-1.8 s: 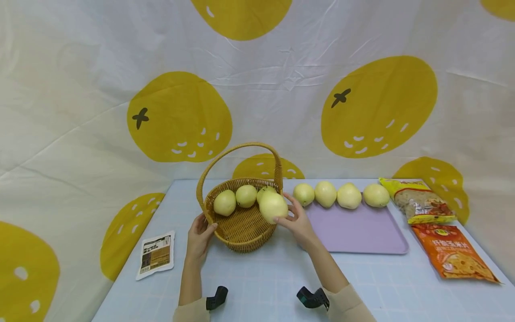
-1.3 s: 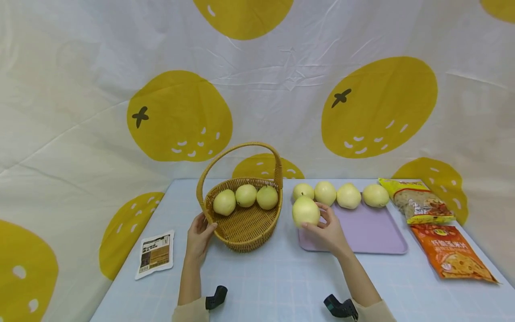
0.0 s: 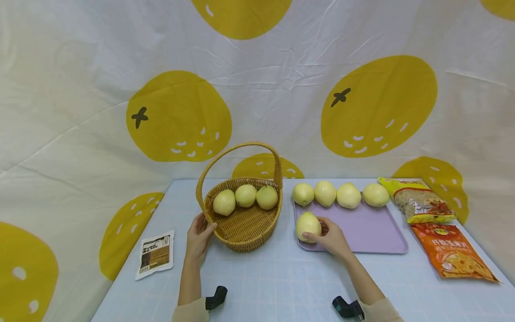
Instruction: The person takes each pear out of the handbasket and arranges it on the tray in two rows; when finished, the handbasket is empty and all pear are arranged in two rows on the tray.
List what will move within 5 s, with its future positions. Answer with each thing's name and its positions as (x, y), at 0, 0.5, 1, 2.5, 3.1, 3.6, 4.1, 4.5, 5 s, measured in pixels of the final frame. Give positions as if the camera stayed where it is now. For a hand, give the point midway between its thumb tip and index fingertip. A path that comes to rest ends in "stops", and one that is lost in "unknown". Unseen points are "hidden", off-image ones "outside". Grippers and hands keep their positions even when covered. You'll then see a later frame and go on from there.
pale yellow pear: (267, 198) (267, 198) (267, 198) (254, 214) (254, 211) (260, 205) (302, 203) (333, 213) (335, 228)
right hand: (311, 227) (311, 229) (311, 212) (254, 202) (250, 210) (260, 202) (305, 200) (337, 206) (337, 221)

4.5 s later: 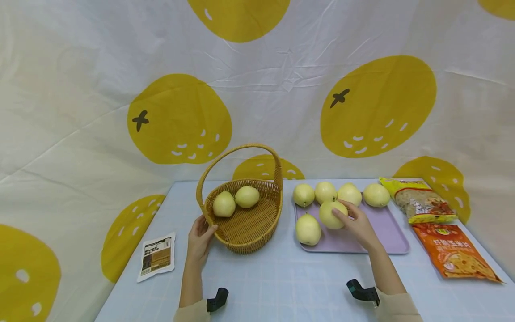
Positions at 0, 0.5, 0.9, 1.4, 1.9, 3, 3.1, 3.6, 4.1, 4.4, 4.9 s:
pale yellow pear: (333, 214) (335, 229) (336, 229) (336, 231) (337, 234) stops
right hand: (337, 206) (337, 221) (340, 217) (338, 219) (334, 217) (334, 228) (334, 229) (333, 229) (337, 233) (333, 218) (305, 203)

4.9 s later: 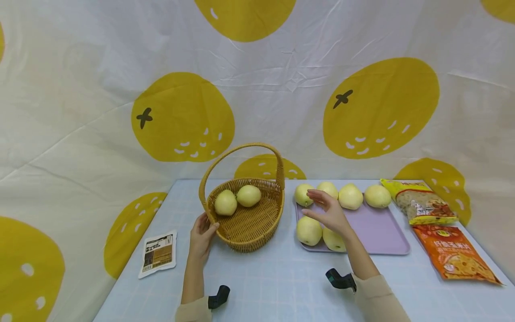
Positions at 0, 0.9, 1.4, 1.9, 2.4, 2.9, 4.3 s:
pale yellow pear: (249, 196) (249, 196) (249, 196) (248, 195) (248, 204) (249, 198) (335, 203)
right hand: (307, 203) (261, 191) (255, 186) (250, 193) (247, 202) (247, 196) (336, 198)

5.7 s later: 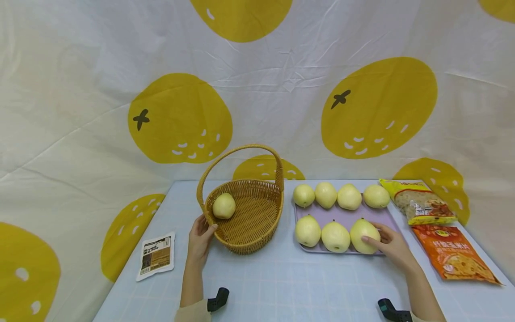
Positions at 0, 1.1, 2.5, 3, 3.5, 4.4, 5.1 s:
pale yellow pear: (224, 207) (224, 207) (224, 207) (224, 206) (227, 217) (233, 213) (265, 208)
right hand: (368, 231) (370, 216) (237, 199) (220, 205) (221, 216) (231, 213) (265, 207)

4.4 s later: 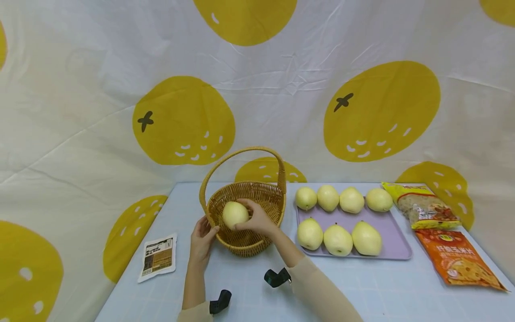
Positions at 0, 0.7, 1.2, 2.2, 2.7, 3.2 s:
pale yellow pear: (235, 215) (267, 210) (321, 206) (396, 231) (399, 240) (396, 240)
right hand: (233, 215) (267, 209) (323, 206) (401, 227) (405, 237) (401, 237)

